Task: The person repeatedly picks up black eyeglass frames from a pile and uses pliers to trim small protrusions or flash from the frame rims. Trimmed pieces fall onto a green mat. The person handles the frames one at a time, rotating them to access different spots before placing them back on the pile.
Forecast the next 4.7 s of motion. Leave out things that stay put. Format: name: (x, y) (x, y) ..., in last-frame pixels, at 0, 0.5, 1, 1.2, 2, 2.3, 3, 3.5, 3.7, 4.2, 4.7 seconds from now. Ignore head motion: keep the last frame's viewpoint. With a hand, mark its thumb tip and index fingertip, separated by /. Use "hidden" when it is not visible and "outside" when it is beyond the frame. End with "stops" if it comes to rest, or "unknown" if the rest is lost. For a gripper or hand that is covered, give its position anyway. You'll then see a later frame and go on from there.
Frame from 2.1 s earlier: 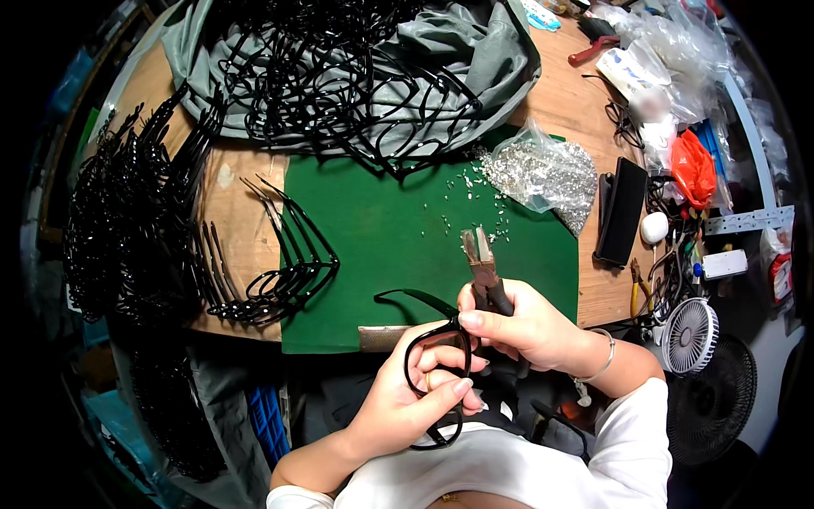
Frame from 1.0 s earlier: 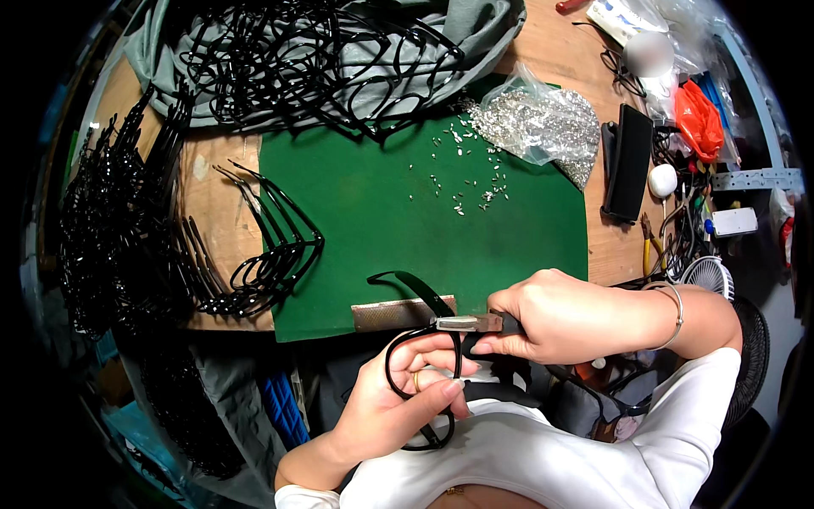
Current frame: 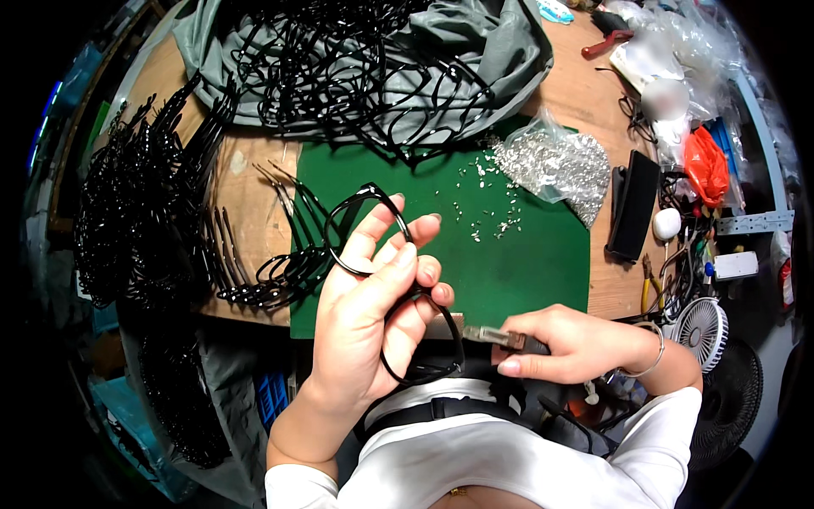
pliers with dark handles: (515, 341) (498, 358) (506, 327) (497, 280) (487, 274) (497, 281) (479, 322) (517, 301) (524, 282) (508, 270) (530, 256)
black eyeglass frame: (404, 277) (414, 279) (395, 278) (385, 270) (430, 308) (440, 306) (413, 304) (392, 272) (339, 262) (336, 342) (152, 255)
nested stack of black eyeglass frames: (277, 272) (277, 272) (277, 272) (277, 272) (277, 272) (277, 272) (277, 272) (277, 272) (277, 272) (311, 339) (144, 241)
left hand: (403, 249)/(401, 200) (410, 234)/(417, 205) (385, 230)/(394, 197) (375, 219)/(383, 190) (434, 277)/(443, 232) (453, 285)/(452, 241) (429, 269)/(425, 233) (406, 278)/(397, 251) (354, 275)/(339, 244) (309, 352)/(305, 340) (156, 265)/(144, 253)
right hand: (506, 371)/(502, 355) (492, 387)/(496, 369) (499, 367)/(500, 337) (483, 308)/(484, 289) (470, 293)/(473, 284) (473, 306)/(469, 298) (456, 339)/(447, 331) (488, 301)/(494, 301) (494, 291)/(497, 291) (486, 285)/(487, 282) (497, 269)/(501, 271)

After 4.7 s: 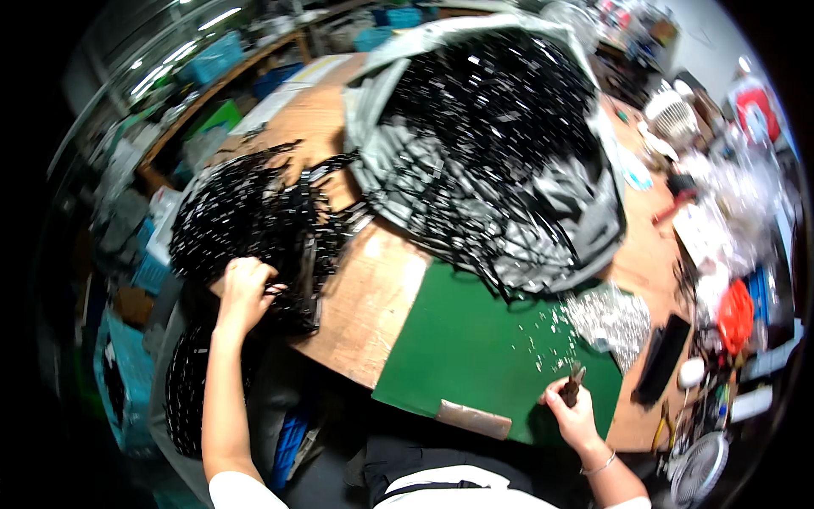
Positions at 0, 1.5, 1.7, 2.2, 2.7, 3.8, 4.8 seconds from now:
pliers with dark handles: (572, 388) (554, 368) (548, 370) (540, 376) (558, 403) (548, 394) (539, 425)
black eyeglass frame: hidden (482, 364) (474, 365) (484, 364) (493, 360) (505, 358) (501, 364)
left hand: (272, 290)/(268, 275) (491, 426)/(463, 365) (487, 433)/(448, 357) (502, 434)/(473, 366) (521, 427)/(490, 367) (513, 438)/(488, 360) (505, 436)/(485, 362)
right hand: (546, 394)/(548, 396) (558, 380)/(561, 374) (552, 383)/(556, 377) (544, 389)/(550, 380) (526, 414)/(530, 410) (526, 419)/(524, 423) (535, 439)/(527, 429)

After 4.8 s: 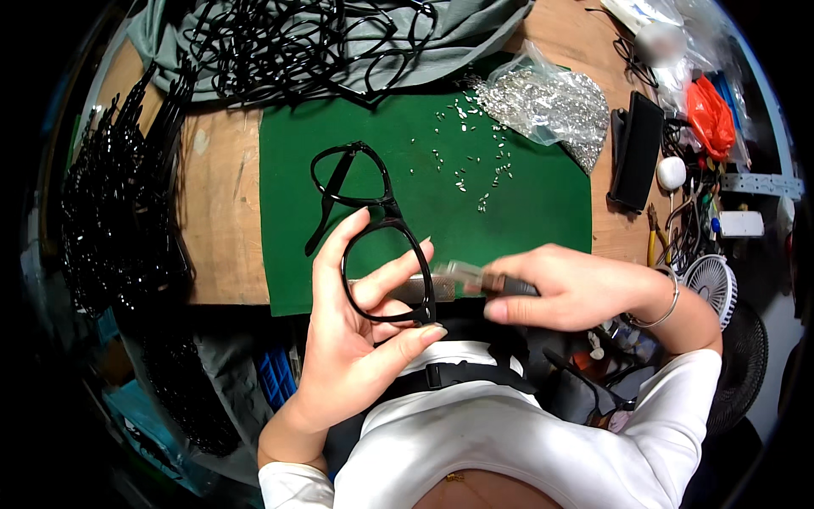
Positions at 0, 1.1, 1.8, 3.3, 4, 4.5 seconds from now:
pliers with dark handles: (493, 284) (495, 236) (475, 221) (494, 247) (514, 245) (479, 224)
black eyeglass frame: (384, 210) (432, 314) (450, 343) (381, 340) (279, 258) (279, 258)
black eyeglass frame: hidden hidden hidden hidden (414, 52) (402, 244)
left hand: (437, 329)/(362, 216) (446, 326)/(431, 280) (458, 357)/(444, 285) (396, 376)/(381, 313) (400, 57)/(394, 72) (444, 350)/(376, 259)
right hand: (492, 314)/(479, 291) (469, 265)/(479, 256) (456, 271)/(458, 280) (484, 271)/(495, 252) (502, 268)/(506, 253) (491, 241)/(494, 227)

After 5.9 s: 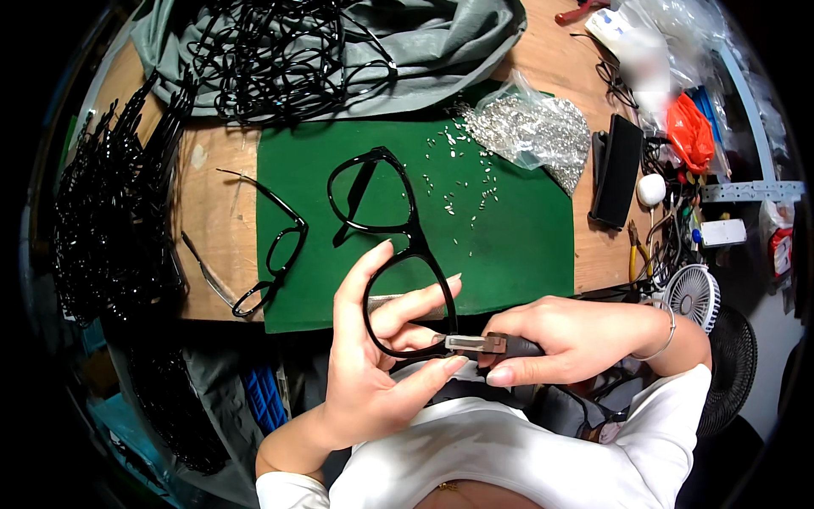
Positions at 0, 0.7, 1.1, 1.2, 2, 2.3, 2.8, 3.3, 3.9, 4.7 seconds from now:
pliers with dark handles: (496, 344) (480, 291) (474, 251) (466, 257) (487, 247) (472, 246) (494, 328) (484, 326) (479, 259) (480, 280)
black eyeglass frame: (411, 238) (423, 233) (409, 289) (433, 303) (438, 325) (442, 345) (426, 380) (435, 382) (389, 326) hidden
left hand: (453, 360)/(380, 247) (463, 349)/(401, 242) (445, 375)/(387, 285) (460, 392)/(406, 289) (455, 342)/(433, 288) (453, 365)/(436, 301) (432, 390)/(435, 331) (437, 391)/(441, 333) (404, 338)/(394, 294) (321, 96)/(312, 91)
right hand: (491, 380)/(498, 362) (474, 319)/(480, 255) (482, 272)/(485, 255) (477, 270)/(478, 254) (449, 276)/(451, 274) (450, 283)/(446, 283) (488, 358)/(501, 356) (472, 353)/(498, 333) (466, 287)/(476, 275) (472, 298)/(476, 285)

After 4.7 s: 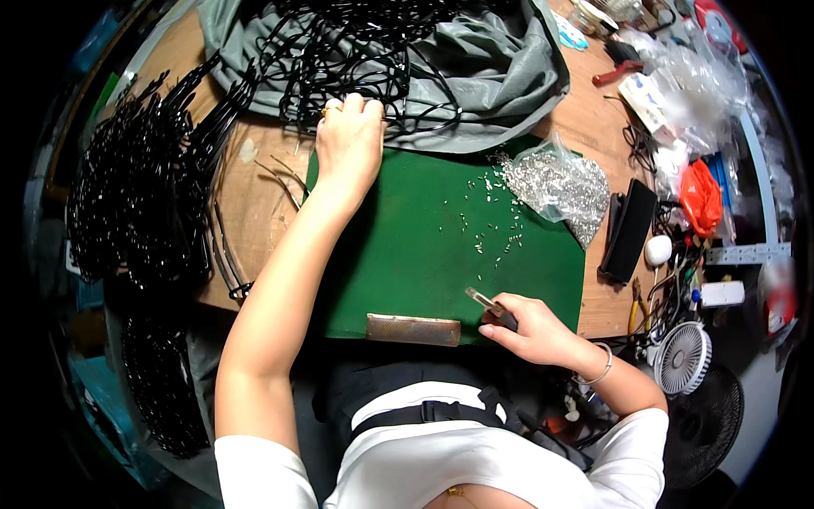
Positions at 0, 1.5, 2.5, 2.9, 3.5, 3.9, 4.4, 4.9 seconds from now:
pliers with dark handles: (497, 312) (526, 306) (494, 357) (497, 337) (483, 275) (476, 277) (502, 292) (489, 267)
black eyeglass frame: (382, 117) (426, 252) (440, 261) (427, 259) (400, 307) (413, 364) (441, 359) (454, 368)
left hand: (379, 120)/(372, 113) (481, 338)/(427, 269) (463, 362)/(417, 264) (459, 355)/(413, 264) (431, 379)/(380, 298) (420, 355)/(419, 343) (454, 361)/(437, 309) (461, 372)/(455, 313)
right hand: (488, 327)/(492, 316) (487, 324)/(491, 316) (490, 382)/(493, 370) (493, 364)/(492, 349) (490, 295)/(492, 278) (485, 292)/(485, 280) (472, 313)/(475, 294) (466, 299)/(468, 313)

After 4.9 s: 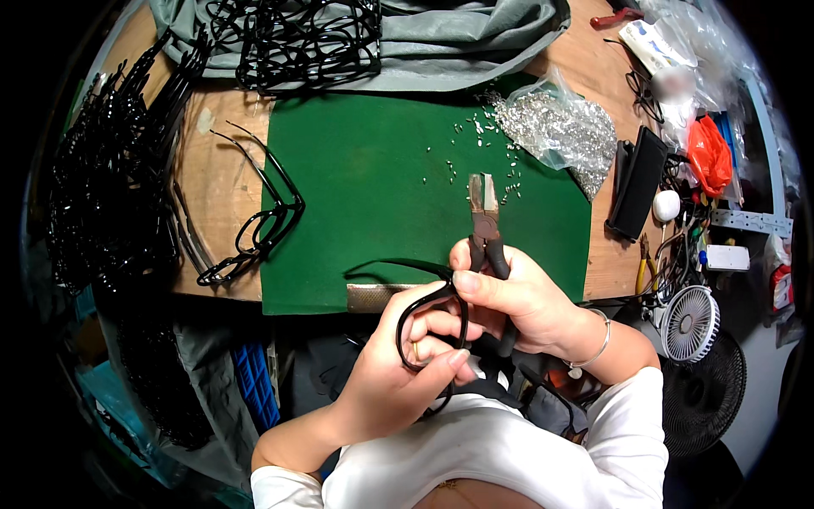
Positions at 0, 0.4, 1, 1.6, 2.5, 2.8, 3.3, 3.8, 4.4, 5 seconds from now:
pliers with dark handles: (485, 229) (520, 300) (493, 323) (487, 256) (509, 261) (495, 233) (495, 214) (535, 278) (531, 250) (531, 272)
black eyeglass frame: (448, 346) (438, 376) (438, 381) (379, 330) hidden hidden (282, 255) stops
black eyeglass frame: hidden hidden hidden hidden (322, 68) (475, 71) (415, 259) (425, 208) (462, 204) (460, 213)
left hand: (456, 355)/(445, 285) (438, 386)/(442, 315) (441, 388)/(451, 333) (399, 343)/(392, 291) (318, 74)/(314, 68) (381, 59)/(396, 77) (456, 358)/(371, 258) (485, 311)/(414, 226) (499, 318)/(430, 208) (496, 338)/(419, 217)
right hand: (458, 270)/(461, 285) (501, 334)/(499, 331) (483, 350)/(500, 325) (480, 277)/(490, 258) (498, 279)/(502, 265) (510, 254)/(507, 215) (501, 233)/(505, 223) (497, 300)/(506, 280) (506, 295)/(500, 306) (496, 322)/(496, 319)

